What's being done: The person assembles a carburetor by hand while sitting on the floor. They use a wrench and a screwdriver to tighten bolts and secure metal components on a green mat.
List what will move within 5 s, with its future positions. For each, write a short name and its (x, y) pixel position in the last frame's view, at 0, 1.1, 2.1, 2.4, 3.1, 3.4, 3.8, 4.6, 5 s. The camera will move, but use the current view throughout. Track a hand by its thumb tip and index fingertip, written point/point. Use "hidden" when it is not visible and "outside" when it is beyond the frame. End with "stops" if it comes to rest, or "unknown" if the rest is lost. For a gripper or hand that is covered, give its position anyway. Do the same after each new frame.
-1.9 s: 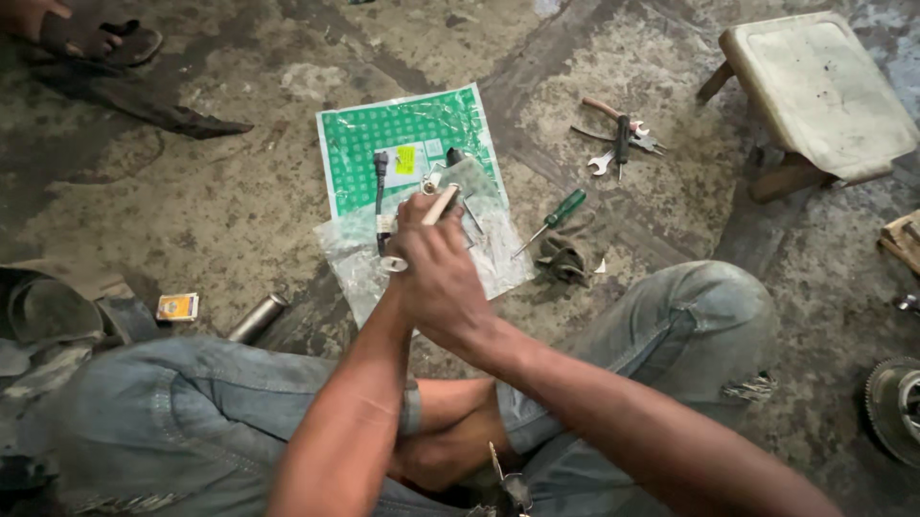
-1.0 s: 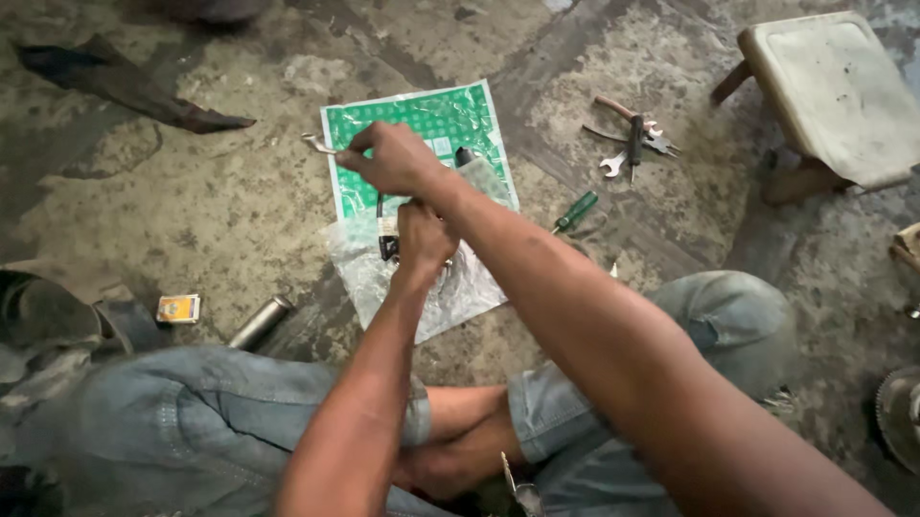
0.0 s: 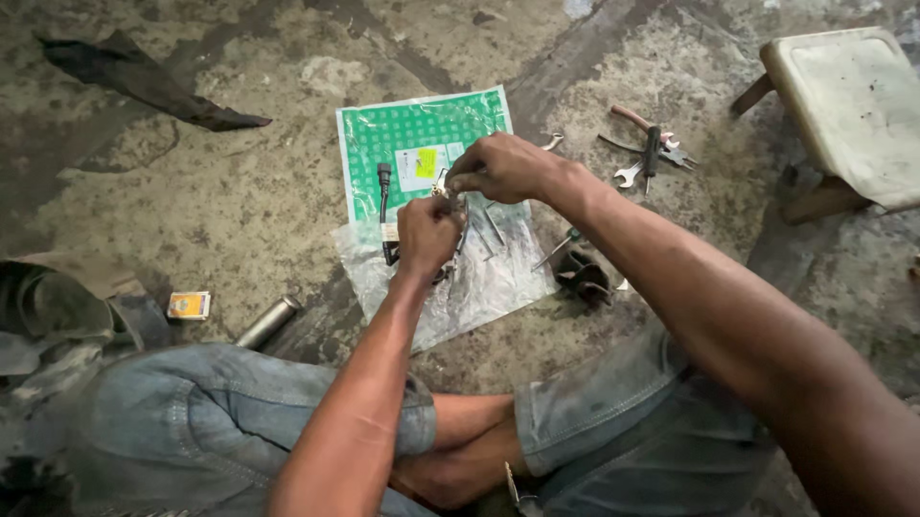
silver ring wrench: (503, 164) (524, 208) (523, 181) (511, 166) (477, 165) (454, 152) (474, 195) (511, 273) (519, 219)
metal carburetor assembly with black cable: (434, 238) (429, 234) (421, 223) (428, 224) (447, 238) (444, 242) stops
left hand: (459, 213)/(453, 213) (457, 208)/(454, 202) (408, 230)/(420, 195) (404, 233)/(424, 205) (409, 233)/(434, 195) (411, 251)/(439, 202) (401, 237)/(438, 203) (431, 284)/(434, 203) (431, 281)/(432, 200)
right hand: (451, 188)/(445, 183) (449, 179)/(465, 183) (472, 192)/(471, 189) (468, 190)/(460, 187) (457, 203)/(442, 201) (458, 214)/(431, 208) (445, 219)/(436, 209) (437, 200)/(462, 221) (450, 206)/(450, 209)

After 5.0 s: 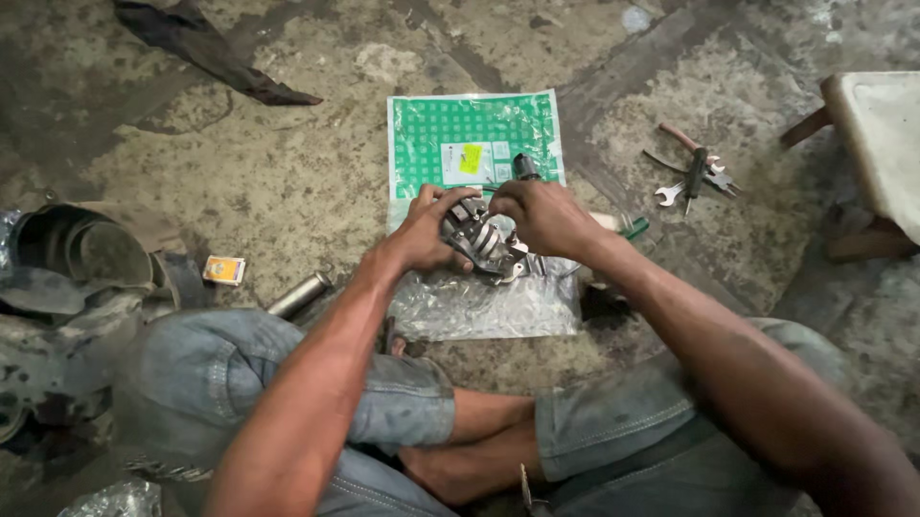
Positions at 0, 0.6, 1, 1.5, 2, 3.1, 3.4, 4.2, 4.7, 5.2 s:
silver ring wrench: (563, 221) (512, 160) (493, 139) (519, 180) (552, 269) (532, 269) (530, 258) (542, 258) (548, 224) (515, 283)
right hand: (497, 201)/(495, 204) (502, 218)/(479, 215) (501, 217)/(473, 221) (489, 224)/(488, 211) (479, 194)/(501, 217) (492, 204)/(505, 206) (490, 195)/(499, 206) (487, 208)/(509, 217) (482, 212)/(490, 209) (475, 193)/(502, 217)

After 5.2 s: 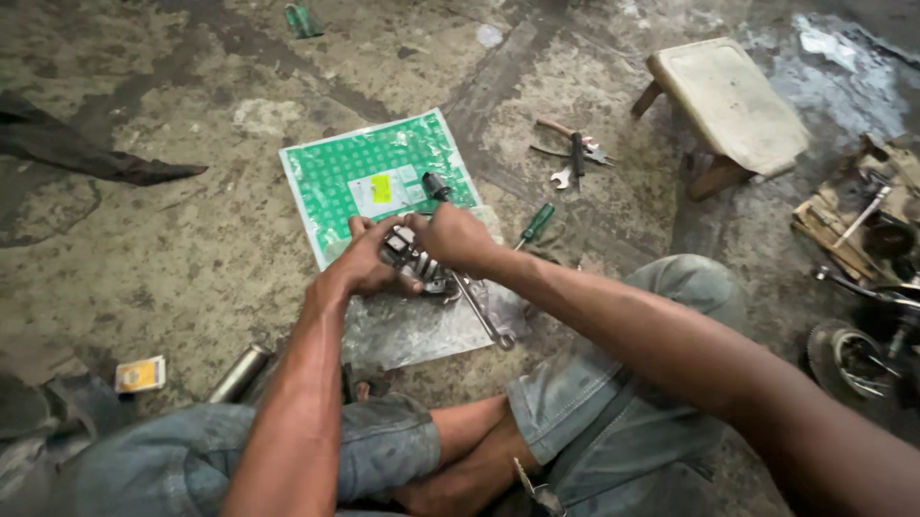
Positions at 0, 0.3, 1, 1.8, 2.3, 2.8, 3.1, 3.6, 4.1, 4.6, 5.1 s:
silver ring wrench: (466, 290) (487, 264) (452, 204) (469, 202) (426, 181) (499, 278) (469, 198) (437, 201) (499, 258) (433, 179) (389, 172)
left hand: (413, 293)/(408, 220) (413, 273)/(409, 220) (410, 291)/(404, 222) (411, 298)/(403, 225) (413, 295)/(406, 224) (419, 294)/(402, 224) stops
right hand: (404, 216)/(434, 233) (417, 220)/(437, 236) (421, 245)/(411, 231) (422, 240)/(419, 229) (428, 251)/(408, 236) (420, 221)/(440, 242) (434, 245)/(426, 233) (424, 250)/(413, 237) (432, 227)/(443, 234) (435, 257)/(416, 243) (435, 249)/(413, 245)

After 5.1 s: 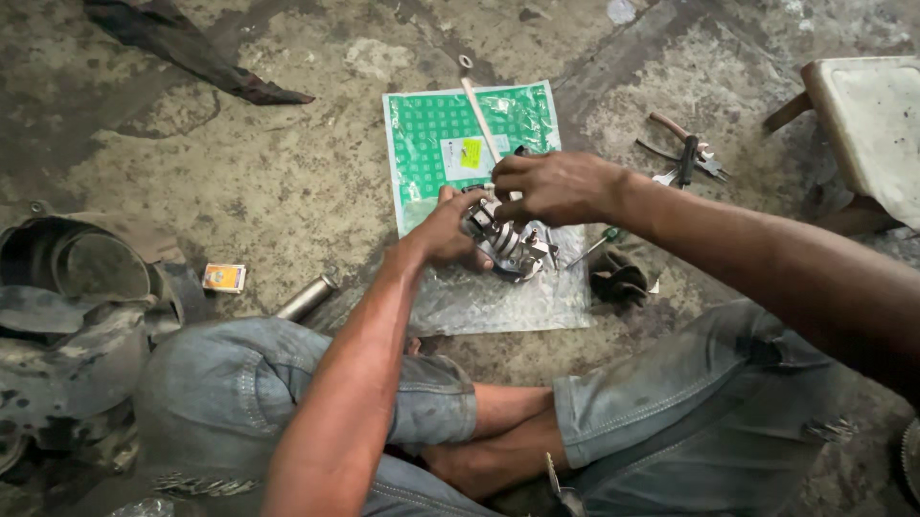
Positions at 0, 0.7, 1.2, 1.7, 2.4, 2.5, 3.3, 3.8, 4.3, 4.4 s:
silver ring wrench: (487, 136) (558, 280) (568, 194) (482, 136) (565, 277) (581, 256) (483, 135) (571, 258) (560, 185) (552, 168)
right hand: (513, 225)/(492, 216) (495, 197)/(503, 230) (524, 227)/(520, 214) (528, 217)/(487, 222) (509, 202)/(519, 226) (518, 194)/(527, 213) (526, 216)/(491, 220) (506, 212)/(515, 224) (519, 232)/(507, 214) (523, 236)/(499, 221)

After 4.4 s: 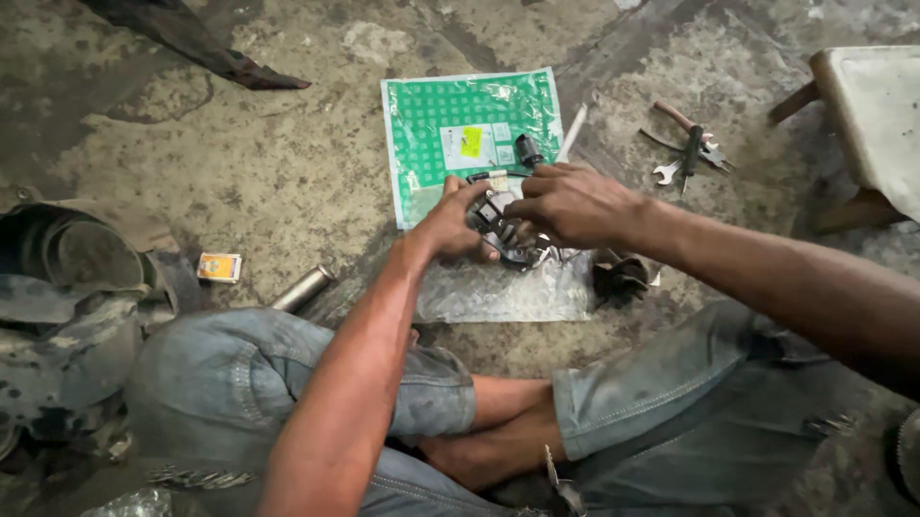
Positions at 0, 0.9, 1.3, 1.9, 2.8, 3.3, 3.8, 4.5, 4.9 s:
silver ring wrench: (558, 161) (549, 156) (572, 270) (562, 168) (561, 171) (571, 266) (574, 204) (537, 156) (569, 203)
right hand: (527, 230)/(503, 214) (523, 230)/(509, 202) (504, 205)/(515, 208) (523, 229)/(505, 215) (514, 231)/(528, 204) (505, 198)/(520, 224) (516, 218)/(515, 213) (513, 230)/(497, 206) (511, 222)/(526, 203)

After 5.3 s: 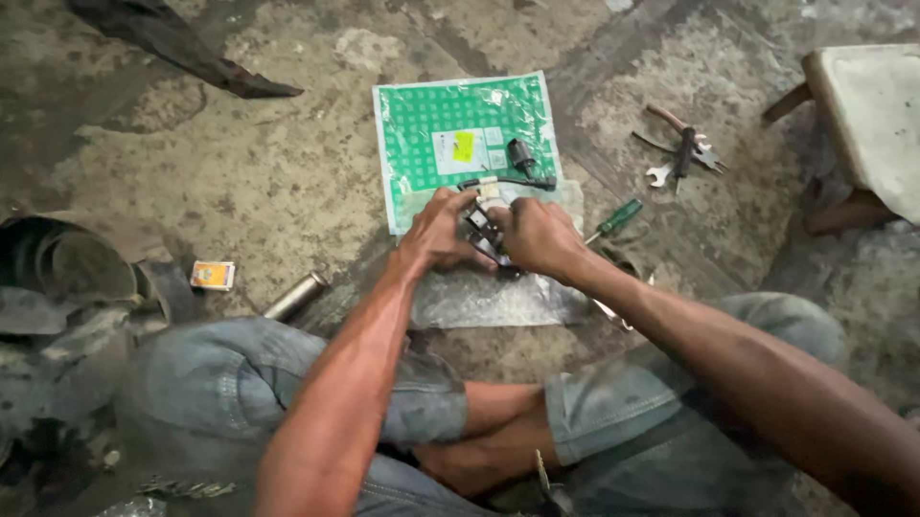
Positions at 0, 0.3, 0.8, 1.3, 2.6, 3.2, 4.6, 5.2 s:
silver ring wrench: (565, 271) (570, 253) (507, 147) (554, 187) (519, 144) (540, 163) (521, 141) (564, 247)
right hand: (493, 212)/(503, 224) (509, 209)/(520, 203) (524, 223)/(494, 224) (497, 227)/(514, 203) (533, 217)/(498, 216) (510, 232)/(493, 211) (516, 209)/(484, 209) (495, 208)/(512, 221)

